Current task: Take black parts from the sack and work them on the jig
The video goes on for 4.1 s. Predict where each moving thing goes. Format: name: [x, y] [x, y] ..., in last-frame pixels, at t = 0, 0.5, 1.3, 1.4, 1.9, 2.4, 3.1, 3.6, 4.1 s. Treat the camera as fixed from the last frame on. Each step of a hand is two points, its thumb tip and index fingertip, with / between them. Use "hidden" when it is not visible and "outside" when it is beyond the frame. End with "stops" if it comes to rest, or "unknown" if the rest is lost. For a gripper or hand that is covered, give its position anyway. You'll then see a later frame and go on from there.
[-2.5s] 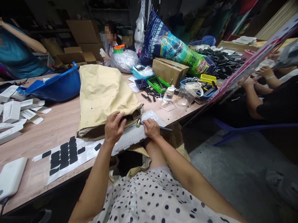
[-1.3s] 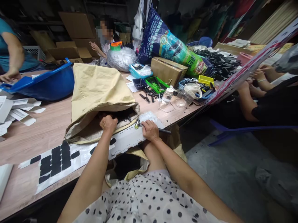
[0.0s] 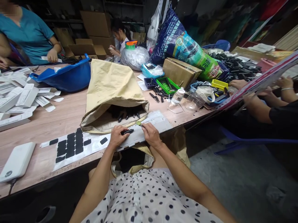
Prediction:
small mallet with yellow-green tip and black handle: [139, 123] [131, 130] [141, 123] [140, 124] [140, 124] [140, 123] [140, 124] [136, 124] [132, 128]
slim black plastic part: [128, 131] [128, 132] [128, 132] [128, 132] [135, 157] hidden hidden hidden hidden
slim black plastic part: hidden hidden hidden hidden hidden [119, 122] [128, 130] stops
left hand: [128, 133]/[129, 131] [128, 134]/[129, 132] [129, 134]/[129, 132] [128, 133]/[128, 132] [134, 157]/[136, 157] [121, 123]/[121, 123] [127, 132]/[126, 131] [127, 132]/[128, 130] [127, 132]/[129, 130]
right hand: [144, 128]/[139, 124] [136, 132]/[131, 130] [146, 125]/[143, 123] [146, 126]/[143, 124] [145, 126]/[142, 124] [144, 125]/[142, 124] [145, 126]/[142, 124] [141, 128]/[136, 125] [137, 131]/[133, 128]

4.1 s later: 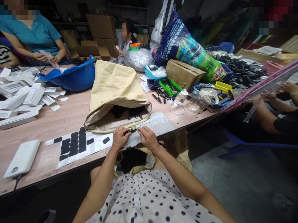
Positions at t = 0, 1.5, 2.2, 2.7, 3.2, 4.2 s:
small mallet with yellow-green tip and black handle: [134, 128] [142, 125] [141, 126] [142, 125] [142, 122] [136, 125]
slim black plastic part: [129, 131] [135, 159] hidden hidden hidden hidden
slim black plastic part: hidden hidden [126, 115] [130, 131] stops
left hand: [129, 133]/[130, 130] [135, 161]/[135, 160] [128, 119]/[126, 119] [128, 133]/[128, 131] [128, 133]/[129, 130] [129, 133]/[130, 131]
right hand: [139, 132]/[134, 129] [147, 126]/[145, 125] [146, 126]/[145, 125] [147, 126]/[146, 125] [147, 125]/[143, 124] [142, 129]/[138, 126]

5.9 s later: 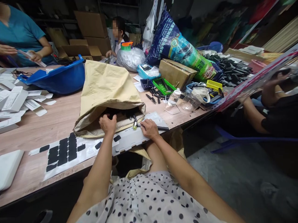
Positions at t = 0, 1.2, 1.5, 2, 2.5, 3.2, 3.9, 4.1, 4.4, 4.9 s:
small mallet with yellow-green tip and black handle: [136, 125] [132, 125] [127, 130] [129, 131] [135, 127] stops
slim black plastic part: hidden hidden hidden hidden hidden hidden hidden [132, 115] [122, 133] [125, 133]
left hand: [114, 115]/[110, 115] [124, 135]/[125, 133] [125, 135]/[125, 134] [125, 134]/[126, 133] [125, 136]/[125, 133] [130, 168]/[132, 168] [136, 116]/[134, 118] [132, 118]/[131, 119] [122, 135]/[121, 135] [124, 135]/[124, 133]
right hand: [141, 126]/[139, 125] [138, 128]/[135, 126] [133, 134]/[128, 132] [135, 133]/[132, 131] [142, 127]/[138, 126] stops

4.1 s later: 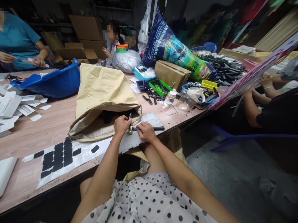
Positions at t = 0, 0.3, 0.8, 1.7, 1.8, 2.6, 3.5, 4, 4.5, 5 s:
small mallet with yellow-green tip and black handle: [131, 129] [132, 128] [133, 129] [124, 132] [124, 130] [130, 126] [133, 127] stops
slim black plastic part: [129, 117] [120, 135] [122, 136] [121, 136] [123, 135] [123, 136] [133, 161] hidden hidden hidden
left hand: [130, 120]/[129, 121] [119, 138]/[118, 138] [122, 137]/[122, 135] [123, 137]/[122, 135] [123, 137]/[123, 135] [123, 138]/[123, 136] [133, 160]/[134, 160] [123, 132]/[123, 133] [112, 123]/[111, 122] [114, 128]/[113, 127]
right hand: [138, 130]/[135, 128] [138, 129]/[136, 128] [139, 128]/[135, 127] [132, 135]/[126, 132] [131, 134]/[125, 131] [136, 130]/[131, 126] [138, 128]/[136, 126] stops

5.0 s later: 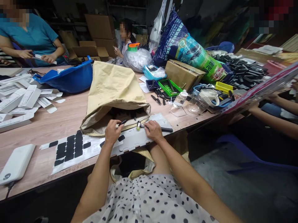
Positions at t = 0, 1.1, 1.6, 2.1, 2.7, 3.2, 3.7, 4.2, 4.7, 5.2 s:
small mallet with yellow-green tip and black handle: [139, 126] [131, 130] [133, 131] [141, 125] [141, 125] [141, 125] [140, 125] [141, 125] [131, 129] [132, 130]
slim black plastic part: [122, 123] [128, 134] [128, 134] [130, 134] [139, 152] hidden hidden hidden hidden hidden
left hand: [121, 125]/[120, 124] [127, 136]/[128, 134] [127, 136]/[128, 134] [128, 136]/[129, 133] [137, 153]/[137, 153] [133, 142]/[133, 142] [112, 120]/[111, 121] [127, 134]/[128, 132] stops
right hand: [145, 127]/[143, 126] [137, 135]/[132, 131] [139, 135]/[135, 132] [148, 126]/[144, 125] [147, 127]/[145, 125] [147, 127]/[144, 125] [146, 127]/[144, 125] [147, 127]/[144, 125] [137, 132]/[133, 129] [139, 134]/[135, 131]

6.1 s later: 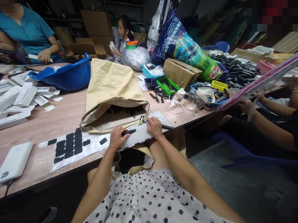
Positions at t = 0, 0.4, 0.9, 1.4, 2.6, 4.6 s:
small mallet with yellow-green tip and black handle: [142, 120] [141, 121] [141, 121] [141, 121] [133, 126] [142, 121]
slim black plastic part: [129, 132] [136, 156] hidden hidden hidden hidden
left hand: [127, 134]/[127, 132] [134, 158]/[136, 157] [119, 110]/[117, 111] [118, 113]/[115, 112] [128, 133]/[128, 132] [132, 163]/[132, 163]
right hand: [147, 123]/[145, 121] [147, 123]/[145, 121] [147, 124]/[145, 121] [147, 124]/[144, 121] [140, 129]/[136, 126] [147, 123]/[145, 121]

